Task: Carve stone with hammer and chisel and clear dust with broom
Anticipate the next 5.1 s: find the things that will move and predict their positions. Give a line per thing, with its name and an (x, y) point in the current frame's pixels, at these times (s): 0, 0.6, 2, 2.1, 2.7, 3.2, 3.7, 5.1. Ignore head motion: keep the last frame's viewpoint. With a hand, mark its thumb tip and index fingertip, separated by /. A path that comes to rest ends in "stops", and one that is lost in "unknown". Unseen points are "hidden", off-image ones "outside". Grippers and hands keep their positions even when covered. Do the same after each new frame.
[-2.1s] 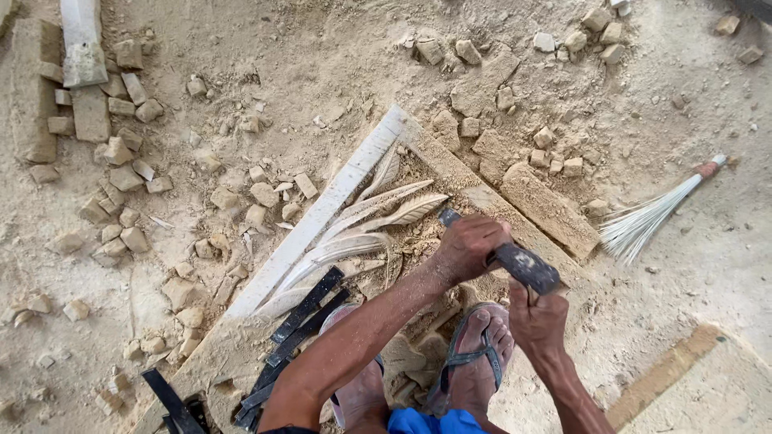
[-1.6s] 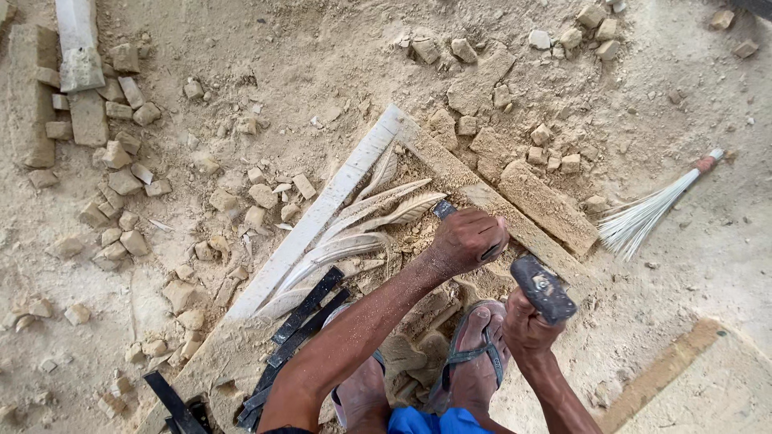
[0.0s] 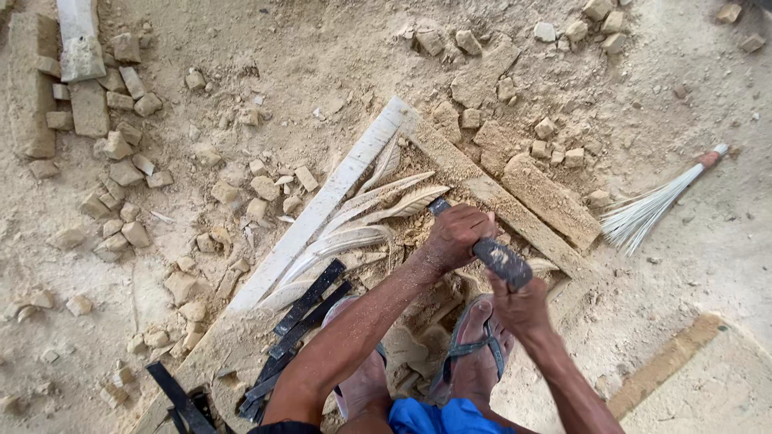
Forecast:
small sledge hammer with wooden handle: (504, 264) (508, 280) (514, 248) (519, 239) (527, 236) (524, 215) (503, 149) (531, 221)
flat dark steel chisel: (454, 222) (452, 226) (432, 165) (425, 150) (437, 152) (446, 155) (440, 161) (396, 207)
left hand: (504, 236)/(490, 238) (491, 230)/(478, 241) (471, 154)/(455, 178) (464, 138)/(448, 166) (472, 141)/(467, 171) (479, 143)/(473, 174) (473, 174)/(462, 191) (419, 217)/(406, 224)
right hand: (493, 278)/(493, 285) (492, 293)/(491, 290) (491, 271)/(497, 297) (493, 271)/(502, 295) (510, 261)/(513, 286) (516, 237)/(515, 267) (511, 180)/(510, 213) (517, 254)/(526, 281)

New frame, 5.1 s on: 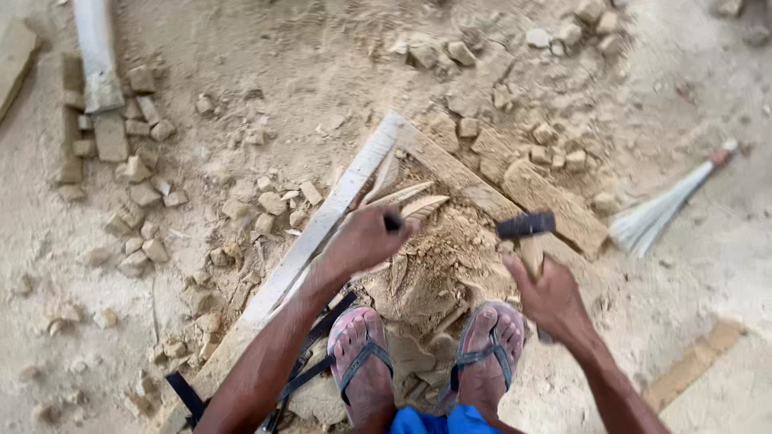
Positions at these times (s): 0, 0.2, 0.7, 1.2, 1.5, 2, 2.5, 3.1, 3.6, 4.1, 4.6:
small sledge hammer with wooden handle: (526, 230) (510, 255) (479, 255) (514, 242) (497, 239) (481, 234) (426, 206) (353, 187) (383, 166) (390, 169) (353, 159)
flat dark steel chisel: (392, 222) (351, 295) (284, 338) (356, 218) (357, 212) (359, 215) (360, 215) (367, 211) stops
left hand: (414, 230)/(403, 237) (373, 309)/(352, 304) (287, 328)/(304, 321) (359, 199)/(374, 212) (367, 191)/(384, 214) (369, 193)/(382, 222) (373, 191)/(391, 220) (394, 196)/(386, 182) (385, 182)/(396, 203) (383, 185)/(395, 208) (383, 191)/(391, 210)
right hand: (513, 263)/(524, 290) (496, 288)/(515, 311) (479, 289)/(487, 313) (497, 282)/(506, 296) (490, 272)/(503, 297) (482, 264)/(495, 286) (435, 231)/(451, 242) (371, 211)/(397, 207) (398, 193)/(418, 201) (403, 192)/(422, 202) (367, 189)/(394, 196)

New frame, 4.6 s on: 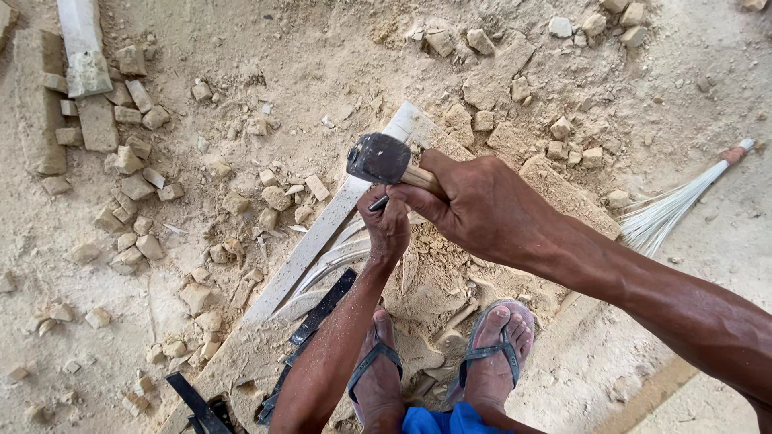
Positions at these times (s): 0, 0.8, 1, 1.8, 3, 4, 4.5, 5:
small sledge hammer with wooden handle: (384, 162) (410, 172) (410, 216) (417, 172) (484, 262) (557, 186) (552, 192) (591, 125)
flat dark steel chisel: (379, 204) (387, 200) (386, 201) (381, 204) (352, 280) (440, 154) (464, 151) (464, 144)
left hand: (399, 188)/(407, 208) (388, 199)/(397, 208) (387, 201)/(384, 210) (403, 183)/(414, 201) (359, 273)/(351, 274) (471, 133)/(469, 167) (493, 132)/(495, 158) (491, 128)/(482, 155)
right hand: (401, 196)/(427, 202) (432, 210)/(452, 210) (433, 234)/(453, 231) (439, 209)/(455, 218) (490, 298)/(505, 312) (549, 222)/(545, 240) (544, 223)/(543, 243) (591, 165)/(578, 200)

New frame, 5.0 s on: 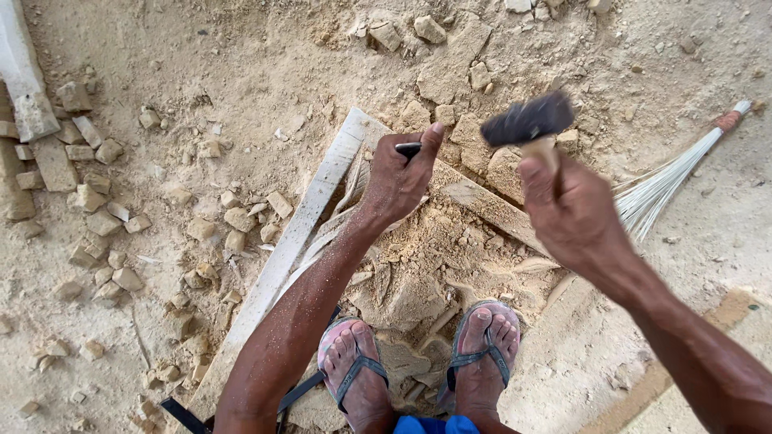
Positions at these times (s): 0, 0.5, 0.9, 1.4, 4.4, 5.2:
small sledge hammer with wooden handle: (530, 124) (473, 124) (450, 182) (500, 140) (421, 226) (391, 205)
flat dark steel chisel: (409, 151) (418, 155) (419, 192) (406, 171) hidden hidden
left hand: (433, 132)/(432, 159) (446, 149)/(428, 184) (448, 176)/(445, 202) (445, 155)/(446, 177) (417, 182)/(417, 194) (355, 211)/(360, 219)
right hand: (532, 170)/(527, 207) (474, 170)/(491, 191) (464, 215)/(476, 230) (500, 182)/(502, 203) (447, 262)/(459, 259) (415, 234)/(430, 232)

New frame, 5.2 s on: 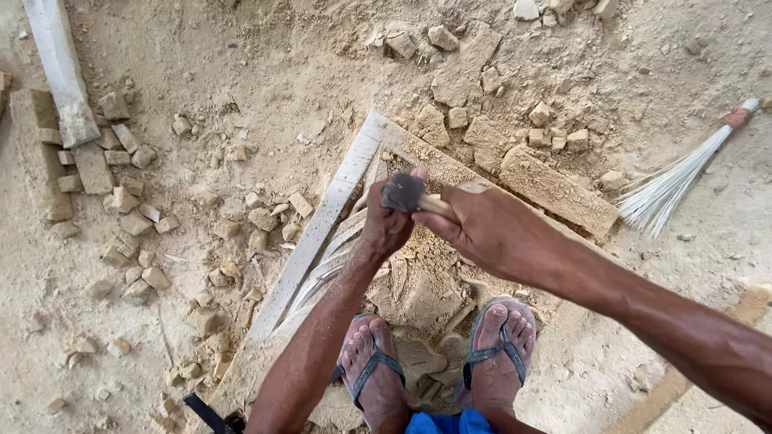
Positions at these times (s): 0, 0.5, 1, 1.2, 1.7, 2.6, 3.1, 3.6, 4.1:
small sledge hammer with wooden handle: (408, 194) (407, 165) (413, 165) (449, 151) (470, 185) (476, 190) (520, 236) (468, 274) (490, 286)
flat dark steel chisel: hidden (365, 195) (389, 190) (403, 183) hidden hidden (312, 265) (320, 308) (425, 303)
left hand: (371, 209)/(375, 217) (389, 180)/(388, 199) (417, 179)/(424, 189) (423, 182)/(432, 186) (466, 194)/(474, 176) (476, 191)/(472, 205) (325, 217)/(334, 259) (326, 287)/(343, 302) (465, 327)/(453, 321)
right hand: (432, 220)/(445, 221) (420, 213)/(418, 206) (427, 190)/(447, 208) (454, 188)/(467, 208) (483, 210)/(488, 218) (496, 216)/(503, 227) (506, 269)/(514, 298) (444, 311)/(460, 334) (471, 338)/(485, 344)

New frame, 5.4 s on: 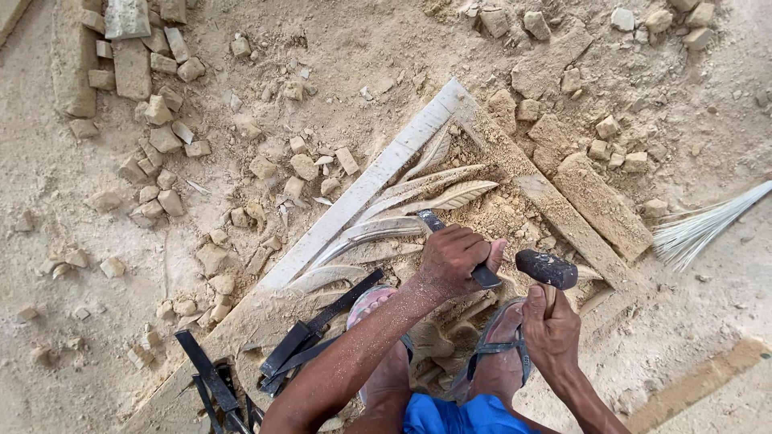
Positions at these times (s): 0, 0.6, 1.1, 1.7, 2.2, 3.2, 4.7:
small sledge hammer with wooden handle: (546, 272) (510, 316) (513, 304) (554, 303) (539, 307) (570, 294) (503, 283)
flat dark steel chisel: (460, 250) (452, 245) (447, 240) (451, 228) (464, 253) (455, 237) (447, 238)
left hand: (504, 246)/(479, 266) (495, 246)/(475, 264) (493, 246)/(475, 264) (488, 224)/(471, 244) (519, 269)/(492, 285) (497, 232)/(477, 260) (492, 237)/(474, 252)
right hand: (534, 297)/(530, 311) (505, 324)/(518, 320) (512, 318)/(518, 313) (529, 297)/(534, 298) (528, 332)/(533, 341) (554, 322)/(537, 332) (502, 298)/(508, 309)

